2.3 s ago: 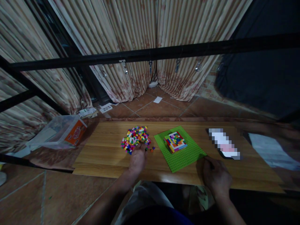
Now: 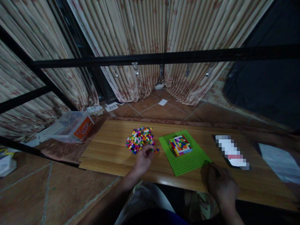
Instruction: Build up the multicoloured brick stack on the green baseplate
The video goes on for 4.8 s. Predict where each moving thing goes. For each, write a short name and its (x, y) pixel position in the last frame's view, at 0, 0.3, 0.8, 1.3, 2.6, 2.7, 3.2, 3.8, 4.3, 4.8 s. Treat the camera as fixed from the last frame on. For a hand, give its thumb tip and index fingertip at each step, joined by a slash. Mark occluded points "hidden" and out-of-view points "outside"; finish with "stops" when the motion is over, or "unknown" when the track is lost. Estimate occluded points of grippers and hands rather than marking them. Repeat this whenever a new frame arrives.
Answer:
small yellow brick: hidden hidden hidden hidden hidden hidden (156, 152) (160, 162) (162, 157) hidden
left hand: (153, 152)/(156, 150) (157, 152)/(157, 151) (157, 155)/(158, 152) (154, 152)/(153, 155) (152, 151)/(154, 151) (151, 150)/(154, 150) (152, 153)/(155, 151) (158, 162)/(158, 162) (152, 154)/(155, 154) (147, 151)/(151, 148)
right hand: (212, 168)/(211, 166) (212, 168)/(211, 165) (211, 168)/(210, 166) (212, 168)/(211, 165) (152, 131)/(150, 130) (153, 131)/(150, 131) (157, 155)/(151, 150) (162, 165)/(157, 160) (162, 158)/(160, 154) (155, 139)/(152, 138)

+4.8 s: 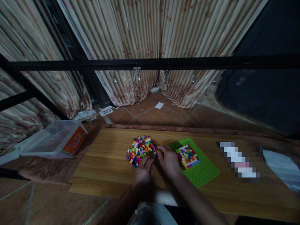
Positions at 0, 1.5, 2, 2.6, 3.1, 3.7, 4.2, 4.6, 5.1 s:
orange brick: hidden hidden (159, 171) (156, 167) (158, 170) (165, 165) (161, 162) hidden hidden
left hand: (150, 164)/(155, 160) (160, 170)/(160, 174) (164, 170)/(162, 176) (157, 168)/(155, 171) (160, 173)/(158, 176) (156, 172)/(153, 176) (151, 168)/(152, 167) (147, 150)/(151, 144) (149, 147)/(151, 146)
right hand: (159, 151)/(155, 149) (161, 168)/(158, 172) (165, 168)/(161, 175) (161, 166)/(158, 164) (157, 169)/(155, 173) (165, 166)/(163, 166) (163, 164)/(160, 162) (166, 167)/(162, 163) (168, 170)/(163, 167)

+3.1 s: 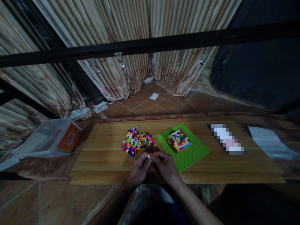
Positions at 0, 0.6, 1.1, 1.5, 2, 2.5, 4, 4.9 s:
orange brick: (151, 156) (158, 150) (155, 149) hidden hidden hidden hidden hidden
left hand: (153, 158)/(152, 161) (150, 158)/(148, 162) (146, 156)/(147, 154) (141, 139)/(145, 134) (143, 137)/(145, 135) (152, 156)/(153, 157) (150, 156)/(147, 155) (141, 154)/(144, 150)
right hand: (151, 155)/(149, 159) (158, 151)/(157, 152) (157, 150)/(155, 148) (159, 152)/(155, 149) (161, 155)/(157, 153) (155, 153)/(153, 153) (151, 155)/(149, 156) (157, 155)/(153, 151)

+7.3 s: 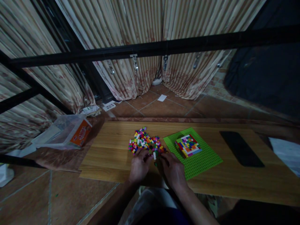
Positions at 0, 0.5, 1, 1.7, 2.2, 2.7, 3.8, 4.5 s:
left hand: (150, 156)/(150, 156) (145, 143)/(149, 145) (159, 161)/(160, 162) (159, 164)/(161, 160) (158, 162)/(161, 163) (153, 155)/(156, 153) (160, 160)/(160, 159) (148, 150)/(154, 147)
right hand: (163, 158)/(159, 156) (165, 159)/(161, 156) (161, 158)/(158, 158) (164, 164)/(158, 159) (164, 163)/(159, 162) (163, 160)/(159, 156) stops

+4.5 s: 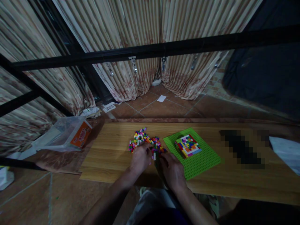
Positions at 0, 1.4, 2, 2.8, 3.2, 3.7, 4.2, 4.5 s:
small purple brick: hidden (162, 159) (200, 156) (201, 146) (200, 147) (199, 147) (197, 143) (197, 143)
left hand: (148, 150)/(153, 147) (159, 161)/(160, 158) (155, 149)/(156, 149) (145, 157)/(147, 153) stops
right hand: (163, 158)/(159, 156) (164, 160)/(160, 159) (203, 157)/(199, 155) (204, 146)/(202, 147) (202, 148)/(200, 148) (199, 148)/(199, 147) (200, 144)/(197, 145) (201, 144)/(197, 145)

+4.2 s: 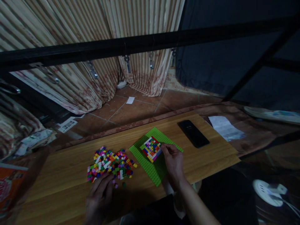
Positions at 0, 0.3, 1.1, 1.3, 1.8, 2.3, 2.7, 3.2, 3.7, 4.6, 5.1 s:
right hand: (162, 146)/(161, 147) (163, 146)/(161, 147) (169, 146)/(165, 147) (166, 149)/(165, 147) (163, 147)/(161, 148) (163, 148)/(161, 149) (162, 148)/(161, 149) (163, 148)/(161, 151) (162, 150)/(163, 144) (148, 163)/(146, 154) (130, 174)/(126, 176)

